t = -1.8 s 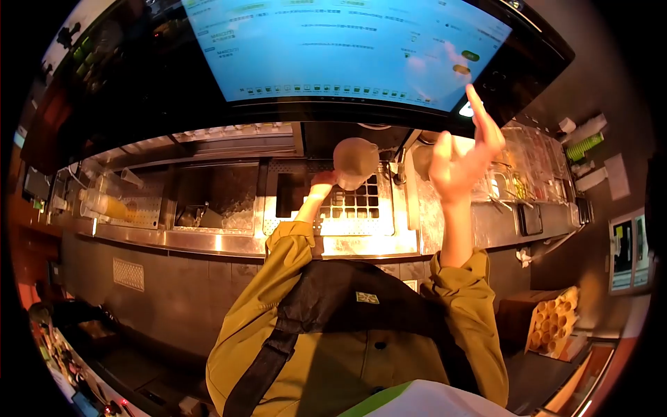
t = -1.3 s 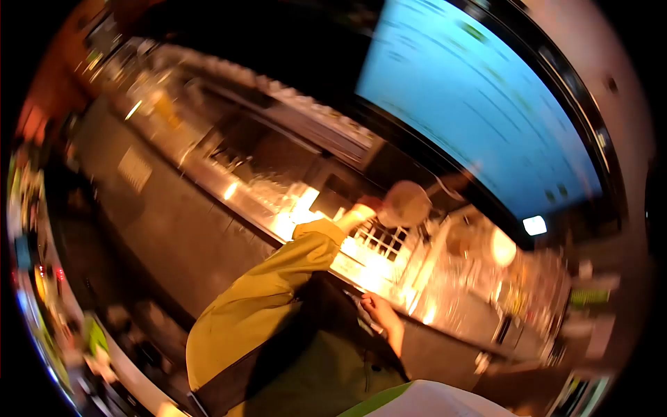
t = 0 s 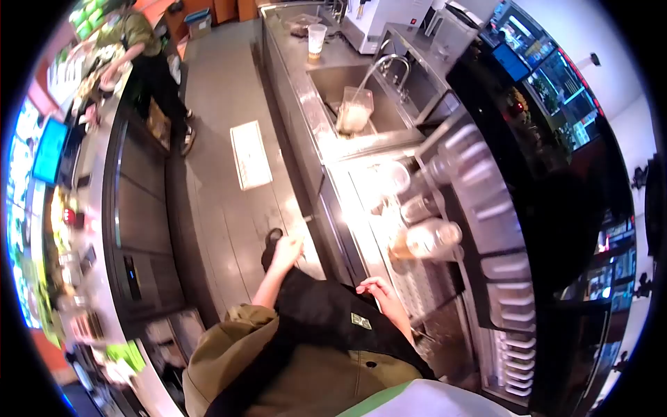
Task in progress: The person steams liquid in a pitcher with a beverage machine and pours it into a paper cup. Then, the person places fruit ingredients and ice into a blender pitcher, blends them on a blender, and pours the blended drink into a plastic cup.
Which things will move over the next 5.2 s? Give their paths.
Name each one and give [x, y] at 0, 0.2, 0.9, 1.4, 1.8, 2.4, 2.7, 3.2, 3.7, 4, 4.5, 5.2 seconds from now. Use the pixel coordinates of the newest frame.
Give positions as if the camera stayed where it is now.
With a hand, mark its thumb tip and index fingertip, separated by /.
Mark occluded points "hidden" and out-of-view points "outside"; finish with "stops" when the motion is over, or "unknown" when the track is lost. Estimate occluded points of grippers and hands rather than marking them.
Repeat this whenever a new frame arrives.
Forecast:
clear blender pitcher: [450, 33] [450, 33] [450, 33] [422, 25] [391, 54] [326, 95] [295, 214] outside outside outside outside outside
black square blender lid: [462, 13] [462, 13] [462, 13] [451, 13] [417, 37] hidden hidden hidden hidden hidden hidden hidden
left hand: [303, 235]/[302, 249] [276, 161]/[268, 176] [331, 36]/[330, 37] outside [414, 30]/[419, 27] [358, 15]/[365, 17] [328, 98]/[332, 104] [419, 412]/[421, 411] outside outside/[475, 414] [479, 416]/[473, 414] [474, 409]/[472, 406]
right hand: [370, 286]/[363, 285] [305, 181]/[301, 185] [433, 14]/[441, 21] [426, 12]/[429, 14] [403, 30]/[404, 38] [302, 116]/[308, 117] [262, 245]/[264, 254] outside outside outside outside outside

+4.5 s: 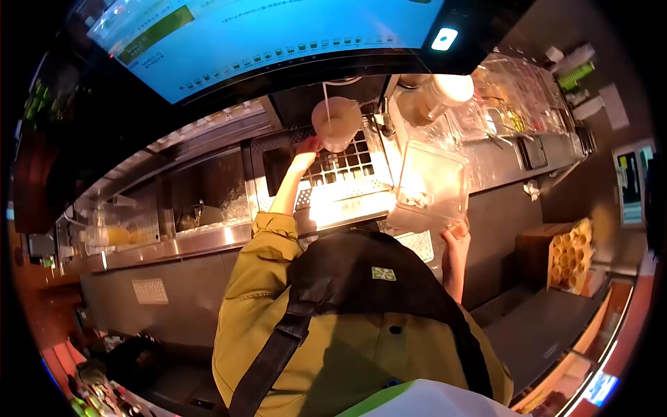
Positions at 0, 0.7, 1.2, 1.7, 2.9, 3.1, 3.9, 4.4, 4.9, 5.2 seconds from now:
translucent measuring pitcher: [336, 123] [335, 122] [334, 122] [355, 128] [355, 128] [355, 128] [343, 119] stops
clear blender pitcher: [429, 188] [397, 166] [412, 168] [412, 168] [412, 168] [412, 168] [399, 164] stops
left hand: [320, 135]/[322, 142] [316, 140]/[319, 139] [315, 139]/[316, 140] [379, 222]/[367, 146] [234, 249]/[230, 235] [295, 145]/[289, 140] [322, 143]/[325, 146] [324, 147]/[326, 147] stops
right hand: [443, 229]/[449, 218] [419, 199]/[421, 189] [542, 165]/[557, 123] unknown

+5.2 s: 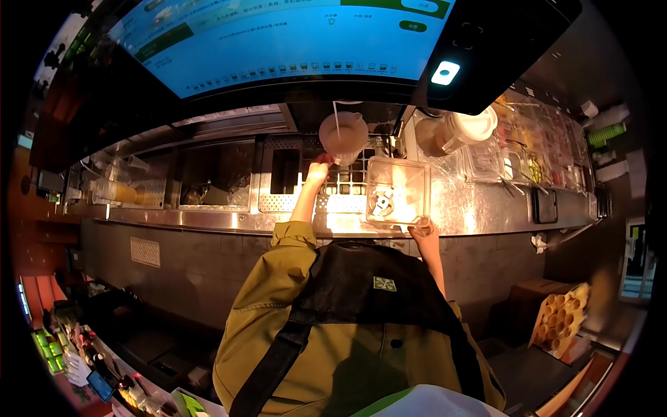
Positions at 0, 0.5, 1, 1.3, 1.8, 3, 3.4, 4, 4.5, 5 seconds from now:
translucent measuring pitcher: [343, 137] [342, 138] [342, 137] [342, 136] [342, 137] [330, 142] [321, 146] [218, 215] [224, 222] [233, 220]
clear blender pitcher: [397, 192] [398, 191] [398, 191] [398, 191] [398, 191] [393, 191] [389, 182] [344, 132] [355, 134] [349, 133]
left hand: [329, 162]/[332, 158] [329, 161]/[332, 159] [328, 159]/[332, 160] [328, 162]/[332, 159] [328, 164]/[332, 159] [327, 159]/[332, 159] [319, 165]/[324, 164] [232, 241]/[238, 245] [236, 247]/[241, 251] [243, 242]/[248, 246]
right hand: [410, 229]/[414, 218] [410, 229]/[414, 223] [410, 229]/[415, 224] [409, 230]/[414, 224] [409, 228]/[414, 223] [408, 229]/[415, 225] [408, 220]/[416, 214] [366, 159]/[368, 152] [373, 159]/[380, 145] [429, 68]/[433, 24]

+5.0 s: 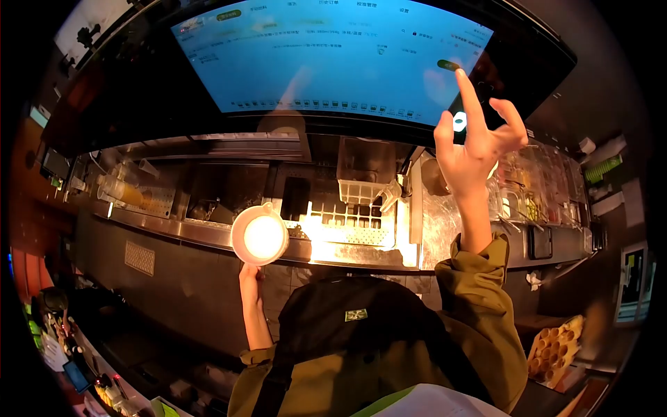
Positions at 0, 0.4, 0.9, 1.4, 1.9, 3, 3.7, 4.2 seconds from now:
translucent measuring pitcher: [260, 235] [252, 243] [222, 269] [133, 291] [78, 251] [60, 212] stops
perforated metal drip tray: hidden hidden hidden hidden hidden [95, 156] [81, 157] [90, 155]
left hand: [254, 260]/[258, 265] [251, 270]/[253, 273] [225, 296]/[227, 293] [134, 310]/[138, 309] [79, 265]/[80, 264] [58, 218]/[59, 217] stops
right hand: [452, 119]/[460, 84] [438, 227]/[437, 216] [250, 334]/[242, 332] [48, 278]/[53, 275] [70, 215]/[70, 217] [98, 161]/[100, 158] [82, 158]/[86, 158] [93, 150]/[92, 153]

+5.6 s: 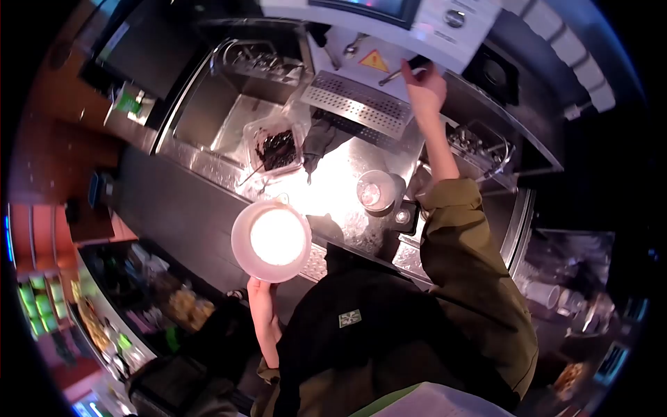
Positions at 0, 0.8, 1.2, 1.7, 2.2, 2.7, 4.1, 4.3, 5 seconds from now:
translucent measuring pitcher: [271, 240] [270, 242] [253, 245] [256, 246] [256, 247] [261, 248] [434, 145] [434, 131] [411, 108]
steam wand with black grip: [406, 69] [423, 79] [433, 87] stops
left hand: [269, 268]/[271, 261] [259, 271]/[263, 261] [246, 274]/[250, 266] [247, 274]/[251, 268] [247, 277]/[251, 267] [251, 277]/[256, 269] [422, 168]/[429, 176] [421, 155]/[428, 163] [388, 123]/[395, 129]
right hand: [401, 64]/[414, 73] [383, 26]/outside [402, 16]/outside [421, 18]/outside [416, 18]/outside [419, 27]/outside [572, 248]/[579, 236] [567, 243]/[573, 230] [549, 240]/[554, 229]

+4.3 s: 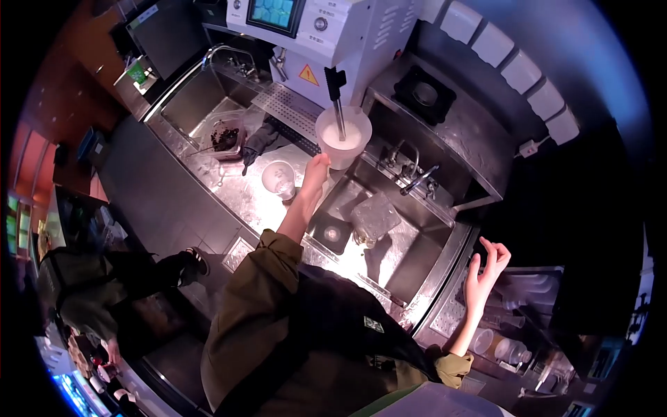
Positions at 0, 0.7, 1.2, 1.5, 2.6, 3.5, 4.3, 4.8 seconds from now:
translucent measuring pitcher: [343, 136] [323, 112] [315, 102] [315, 101] [311, 103] stops
clear lidded shaker with amber drink: [510, 351] [510, 351] [510, 351] [510, 351] [510, 351] [509, 357] [471, 380] [422, 294]
left hand: [325, 154]/[330, 162] [301, 122]/[304, 127] [290, 99]/[286, 102] [288, 89]/[286, 95] [277, 239]/[265, 255] [518, 370]/[528, 357] [488, 401]/[494, 392] [454, 309]/[451, 301]
right hand: [477, 256]/[485, 241] [452, 252]/[458, 238] [398, 232]/[404, 217] [372, 230]/[376, 216] [361, 299]/[366, 290] [482, 366]/[475, 356] [463, 366]/[451, 357] [435, 315]/[422, 305]

